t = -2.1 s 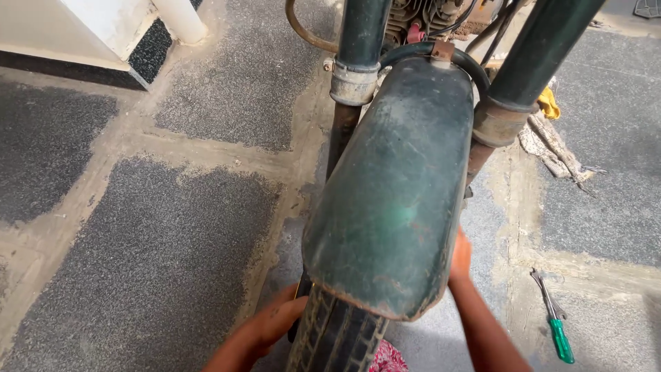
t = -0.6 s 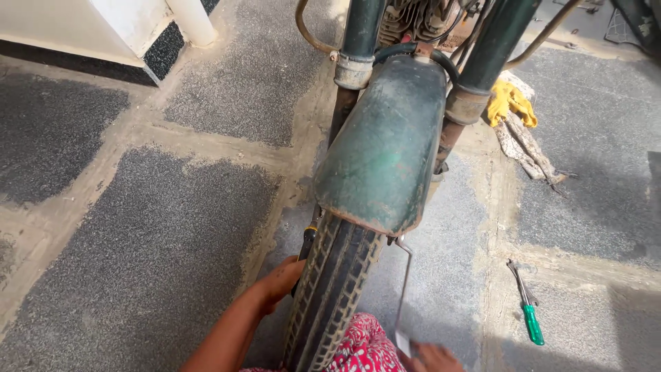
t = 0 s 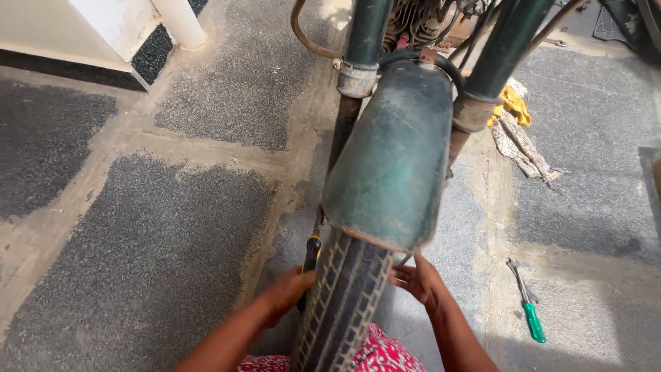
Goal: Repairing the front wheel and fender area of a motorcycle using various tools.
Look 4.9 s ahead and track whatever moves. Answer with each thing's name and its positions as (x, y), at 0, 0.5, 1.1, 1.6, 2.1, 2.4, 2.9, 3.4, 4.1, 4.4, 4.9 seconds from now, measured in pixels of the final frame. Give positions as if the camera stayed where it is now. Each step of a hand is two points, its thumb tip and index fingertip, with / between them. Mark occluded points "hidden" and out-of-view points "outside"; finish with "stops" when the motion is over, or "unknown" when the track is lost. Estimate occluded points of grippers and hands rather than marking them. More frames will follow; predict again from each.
yellow and black handled pliers: (313, 249) (325, 254) (322, 252) (326, 252) (324, 252) (331, 263) (330, 257) (329, 255) (328, 243) (324, 250) (327, 250)
long offset ring spanner: (406, 258) (481, 146) (497, 276) (491, 237) outside outside hidden hidden (412, 251) (426, 234) (465, 189)
left hand: (323, 271)/(331, 281) (334, 286)/(333, 284) (333, 268)/(339, 277) (340, 264)/(337, 276) (345, 255)/(344, 269) (350, 262)/(360, 273) (355, 263)/(367, 272) (361, 266)/(370, 273) (351, 263)/(355, 275) (346, 269)/(355, 275) (351, 268)/(357, 271)
right hand: (427, 248)/(419, 248) (486, 163)/(498, 150) (512, 241)/(512, 217) (499, 180)/(510, 161) (509, 244)/(510, 223) (338, 371)/(416, 307) (342, 337)/(426, 277) (375, 328)/(426, 253) (424, 257)/(418, 258) (410, 238)/(408, 241) (487, 169)/(489, 156)

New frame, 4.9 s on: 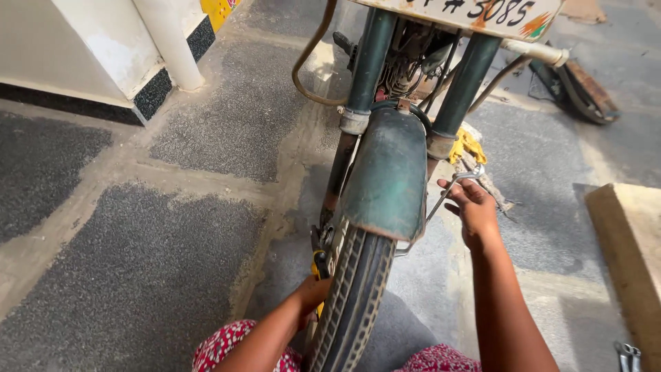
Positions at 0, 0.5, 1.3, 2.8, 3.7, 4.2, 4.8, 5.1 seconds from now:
long offset ring spanner: (438, 205) (452, 230) (455, 243) (390, 264) (446, 239) (407, 335) (389, 275) (392, 261)
right hand: (454, 190)/(454, 180) (506, 238)/(495, 227) (552, 231)/(508, 202) (411, 251)/(394, 261) (517, 247)/(455, 229) (448, 309)/(434, 324) (415, 269)/(415, 269) (418, 243)/(399, 257)

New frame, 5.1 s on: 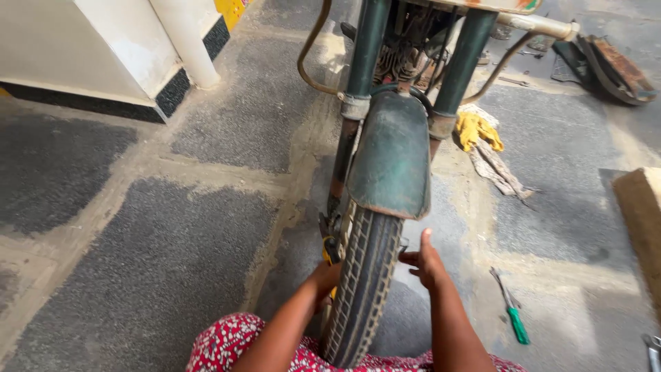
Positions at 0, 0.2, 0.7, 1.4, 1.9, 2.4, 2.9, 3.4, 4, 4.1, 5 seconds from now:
long offset ring spanner: (403, 248) (411, 235) (460, 216) (404, 284) (402, 261) (443, 176) (441, 275) (396, 292) hidden hidden (396, 335)
right hand: (429, 230)/(411, 245) (443, 207)/(424, 211) (571, 216)/(514, 179) (425, 268)/(421, 271) (423, 241)/(409, 259) (477, 193)/(465, 182) (507, 265)/(458, 247) (399, 288)/(408, 267) (418, 218)/(412, 215) (430, 207)/(420, 204) (455, 281)/(441, 281)

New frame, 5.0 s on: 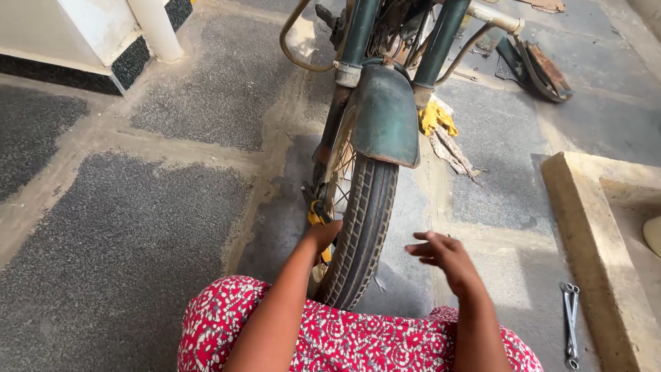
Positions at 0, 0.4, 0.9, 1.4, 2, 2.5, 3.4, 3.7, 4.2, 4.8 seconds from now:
yellow and black handled pliers: (317, 217) (312, 216) (310, 216) (315, 214) (313, 215) (306, 213) (307, 208) (303, 210) (298, 233) (285, 218)
long offset ring spanner: (378, 283) (390, 248) (405, 201) (422, 151) (389, 257) (374, 225) (423, 173) (420, 203) (415, 218) (421, 220)
left hand: (340, 224)/(334, 232) (335, 223)/(336, 232) (331, 228)/(329, 236) (337, 223)/(336, 231) (340, 219)/(336, 225) (330, 224)/(332, 234) (327, 222)/(332, 232) (326, 217)/(332, 231) (313, 218)/(312, 223) (297, 230)/(290, 227)
right hand: (428, 232)/(414, 236) (391, 215)/(386, 222) (388, 185)/(380, 188) (465, 141)/(447, 134) (381, 262)/(376, 263) (368, 237)/(365, 242) (437, 162)/(427, 149) (421, 206)/(420, 193) (410, 220)/(406, 208) (410, 219)/(406, 211)

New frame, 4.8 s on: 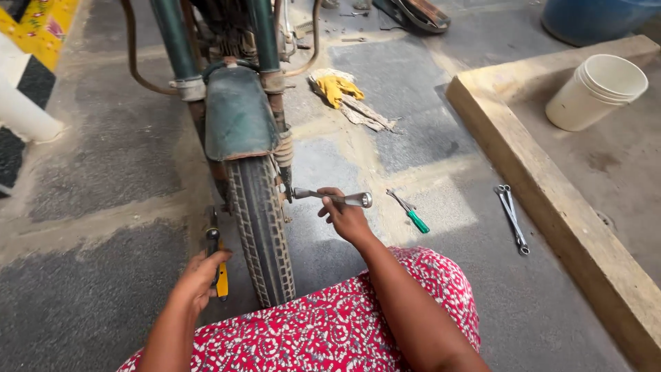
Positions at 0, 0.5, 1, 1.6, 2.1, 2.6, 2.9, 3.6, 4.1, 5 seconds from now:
yellow and black handled pliers: (215, 249) (207, 256) (217, 252) (227, 244) (226, 242) stops
long offset ring spanner: (330, 196) (334, 198) (335, 197) (348, 200) (347, 201) (346, 201) (345, 203) (337, 209) (336, 224) (334, 224)
left hand: (229, 255)/(226, 254) (220, 257)/(218, 260) (231, 261)/(230, 262) (241, 253)/(239, 256) (238, 247)/(239, 250) (235, 241)/(240, 245) (237, 242)/(239, 244) (239, 243)/(239, 248) (238, 247)/(238, 252) (234, 242)/(237, 248)
right hand: (324, 200)/(321, 193) (320, 196)/(318, 194) (320, 195)/(319, 191) (325, 199)/(323, 194) (323, 200)/(322, 194) (323, 199)/(322, 195) (322, 201)/(321, 196) (369, 211)/(362, 213) (349, 242)/(356, 246) (349, 244)/(356, 247)

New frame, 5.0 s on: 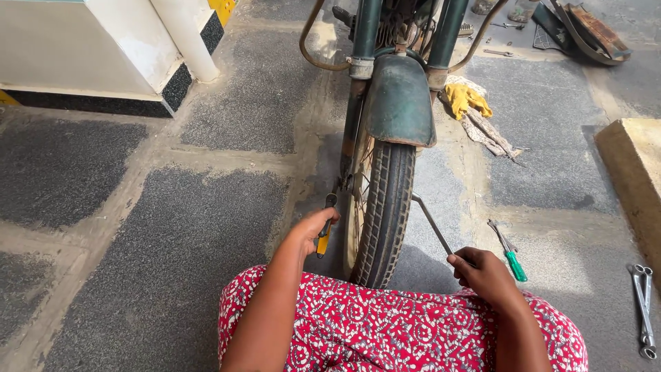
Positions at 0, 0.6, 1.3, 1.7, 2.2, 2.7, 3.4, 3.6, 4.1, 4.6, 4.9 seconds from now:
yellow and black handled pliers: (329, 208) (332, 213) (332, 215) (332, 214) (329, 217) (323, 215) (325, 222) stops
long offset ring spanner: (438, 234) (437, 231) (436, 234) (436, 232) (429, 247) (423, 255) hidden hidden hidden hidden hidden
left hand: (337, 215)/(336, 221) (341, 224)/(338, 225) (343, 228)/(341, 225) (341, 227)/(338, 230) (338, 229)/(333, 236) (328, 229)/(323, 235) (330, 242)/(329, 231) (332, 242)/(333, 235) (333, 239)/(331, 228) (334, 238)/(333, 230) (335, 237)/(333, 233)
right hand: (449, 259)/(452, 264) (450, 256)/(454, 261) (447, 256)/(452, 262) (445, 250)/(451, 267) (428, 275)/(440, 294) (416, 282)/(426, 293) (418, 282)/(417, 277) (419, 281)/(418, 277) (418, 282)/(416, 278) (425, 282)/(425, 282) (416, 282)/(415, 276)

